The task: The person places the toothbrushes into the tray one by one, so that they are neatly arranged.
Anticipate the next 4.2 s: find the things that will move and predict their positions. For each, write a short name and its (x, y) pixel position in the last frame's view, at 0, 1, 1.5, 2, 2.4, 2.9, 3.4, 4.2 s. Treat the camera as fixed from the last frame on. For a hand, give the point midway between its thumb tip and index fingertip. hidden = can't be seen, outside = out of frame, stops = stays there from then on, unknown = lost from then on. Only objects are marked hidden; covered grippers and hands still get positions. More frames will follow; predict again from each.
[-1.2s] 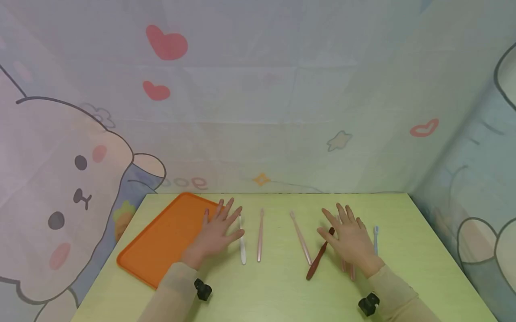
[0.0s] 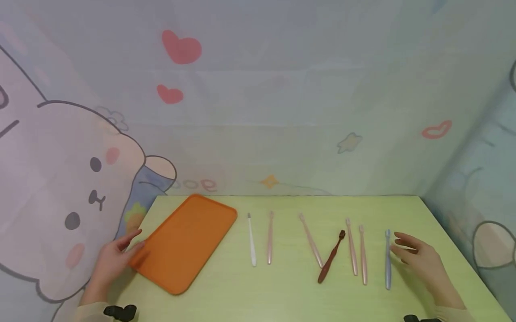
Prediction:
orange tray: (183, 241) (188, 244) (198, 246) (202, 246) (199, 245) (200, 239) stops
left hand: (150, 231) (154, 241) (166, 243) (170, 242) (165, 240) (166, 240) stops
right hand: (382, 234) (381, 243) (380, 244) (377, 245) (377, 246) (377, 249) (378, 251) (371, 247)

